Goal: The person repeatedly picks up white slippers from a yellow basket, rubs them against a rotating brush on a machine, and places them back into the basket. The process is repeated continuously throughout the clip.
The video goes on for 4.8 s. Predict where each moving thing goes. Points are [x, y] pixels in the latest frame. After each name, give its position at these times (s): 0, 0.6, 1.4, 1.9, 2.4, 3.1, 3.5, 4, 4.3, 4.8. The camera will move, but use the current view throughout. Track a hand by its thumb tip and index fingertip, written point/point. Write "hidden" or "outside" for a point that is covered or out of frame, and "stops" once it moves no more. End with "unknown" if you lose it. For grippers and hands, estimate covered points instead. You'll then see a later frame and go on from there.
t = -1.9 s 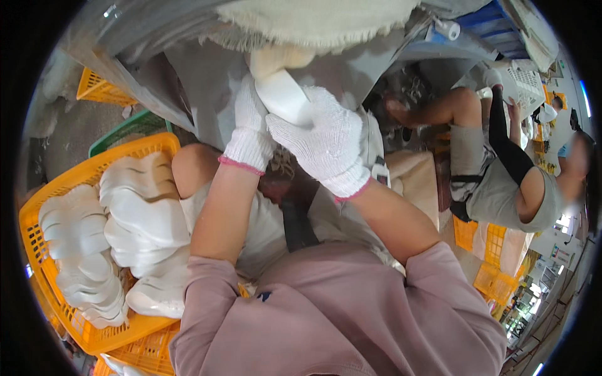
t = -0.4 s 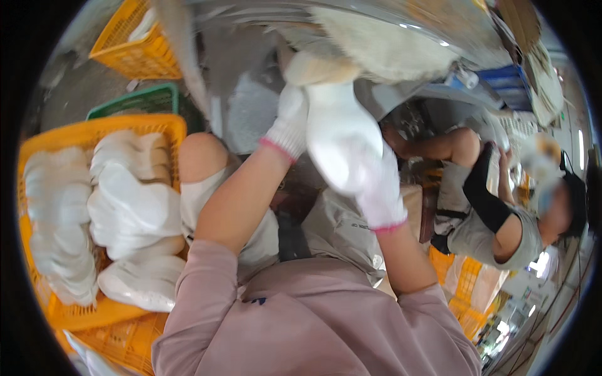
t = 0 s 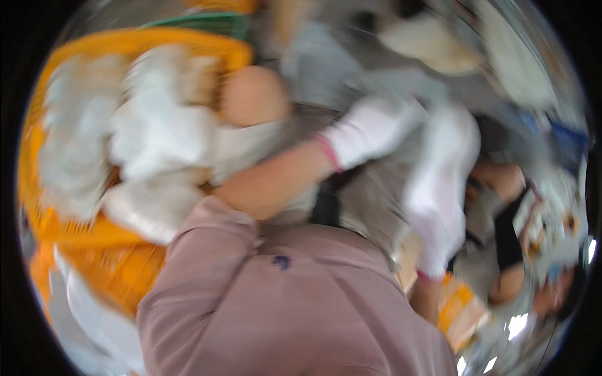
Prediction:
white slipper sole: [164, 130] [181, 124] [420, 158] [463, 124] [398, 110] [406, 110] [416, 115] [394, 81] [390, 122] [387, 99]
left hand: [405, 114]/[403, 113] [173, 84]/[159, 97] [290, 116]/[291, 99] [441, 67]/[448, 73] [382, 81]/[384, 70] [401, 98]/[385, 95] [406, 63]/[424, 83] [388, 51]/[404, 59] [388, 44]/[413, 56] [371, 38]/[405, 59]
right hand: [422, 219]/[430, 206] [327, 177]/[326, 154] [415, 203]/[415, 183] [463, 163]/[484, 145] [451, 76]/[452, 76] [460, 72]/[451, 74] [410, 150]/[411, 124] [389, 96]/[405, 77] [379, 97]/[386, 78] [364, 122]/[378, 92]

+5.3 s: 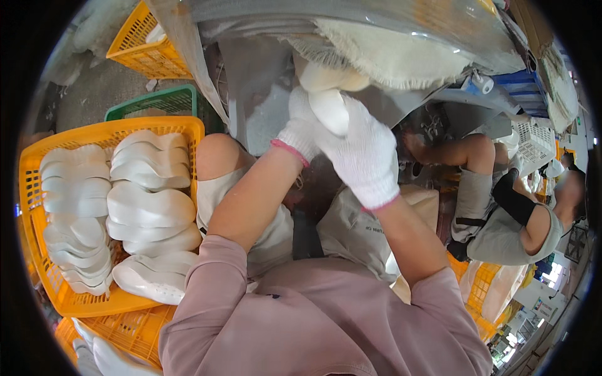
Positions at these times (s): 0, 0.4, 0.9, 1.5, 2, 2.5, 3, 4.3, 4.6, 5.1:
white slipper sole: [329, 113] [325, 102] [328, 105] [330, 136] [337, 151] [396, 165] hidden hidden hidden hidden
white slipper sole: hidden hidden hidden hidden hidden hidden hidden [161, 205] [183, 213] [230, 235]
white slipper sole: hidden hidden hidden hidden hidden hidden hidden [150, 194] [170, 213] [191, 247]
white slipper sole: hidden hidden hidden hidden hidden hidden hidden [122, 212] [123, 224] [67, 276]
left hand: [309, 73]/[332, 71] [319, 77]/[336, 76] [319, 90]/[320, 81] [313, 85]/[318, 82] [293, 84]/[316, 76] [341, 145]/[345, 138] [178, 207]/[167, 189] [137, 199]/[128, 196] [103, 205]/[98, 206] [172, 229]/[144, 193]
right hand: [323, 130]/[339, 104] [306, 116]/[334, 97] [307, 114]/[327, 99] [319, 158]/[313, 134] [352, 171]/[343, 158] [409, 215]/[411, 196] [386, 200]/[387, 183] [149, 224]/[143, 155] [155, 220]/[152, 146] [224, 240]/[218, 176]

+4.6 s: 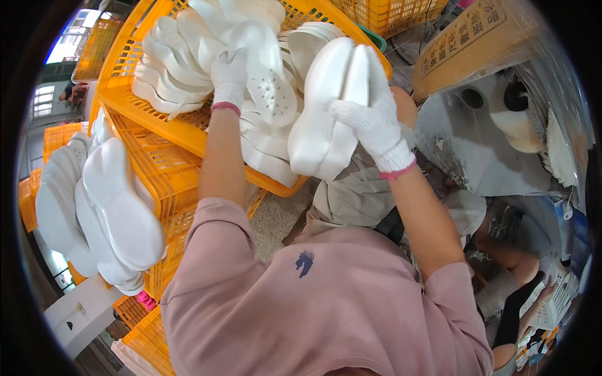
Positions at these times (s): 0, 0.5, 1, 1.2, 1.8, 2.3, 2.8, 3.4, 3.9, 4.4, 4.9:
white slipper sole: [348, 113] [375, 161] [465, 233] [473, 207] [511, 176] [483, 173] [512, 162] [506, 162] [468, 141] [477, 166] [467, 171]
white slipper sole: [318, 105] [319, 143] [294, 84] stops
white slipper sole: [263, 75] [179, 47] hidden hidden hidden hidden hidden hidden hidden hidden hidden
left hand: [253, 47]/[240, 46] [352, 112]/[341, 68] [422, 230]/[452, 212] [460, 166]/[464, 164] [501, 133]/[502, 139] [481, 159]/[480, 154] [498, 132]/[490, 130] [495, 157]/[494, 163] [458, 101]/[469, 118] [493, 148]/[489, 140] [476, 118]/[484, 142]
right hand: [328, 94]/[362, 49] [376, 159]/[398, 115] [499, 243]/[494, 229] [493, 245]/[497, 234] [521, 190]/[531, 184] [511, 162]/[515, 165] [530, 175]/[531, 173] [490, 195]/[498, 183] [483, 154]/[498, 140] [483, 142]/[486, 143] [451, 182]/[473, 171]

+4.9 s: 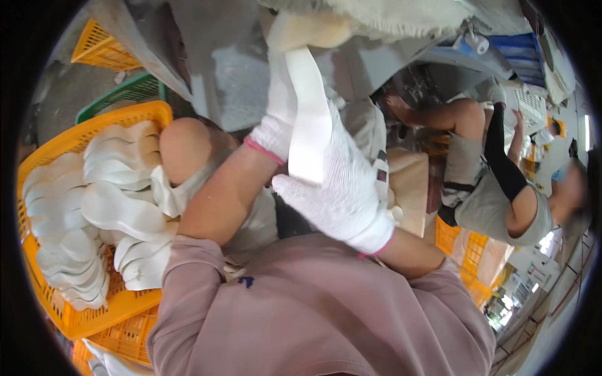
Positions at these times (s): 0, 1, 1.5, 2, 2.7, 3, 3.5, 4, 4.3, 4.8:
white slipper sole: [309, 118] [297, 69] [304, 85] [323, 121] [348, 139] [333, 92] hidden hidden hidden hidden
white slipper sole: [124, 211] [124, 211] [124, 211] [124, 211] [124, 211] [124, 211] [124, 214] [354, 147] [411, 105] [347, 72]
left hand: [278, 50]/[310, 61] [276, 55]/[288, 47] [286, 41]/[287, 38] [274, 58]/[293, 59] [284, 70]/[323, 64] [289, 54]/[303, 55] [93, 200]/[95, 200] [335, 123]/[336, 115] [364, 48]/[372, 47] [287, 58]/[297, 62]
right hand: [289, 165]/[307, 123] [274, 78]/[298, 62] [297, 126]/[307, 116] [325, 170]/[329, 147] [375, 198]/[370, 173] [346, 151]/[344, 125] [400, 193]/[410, 177] [390, 186]/[385, 164] [421, 139]/[431, 113] [376, 106]/[387, 93]

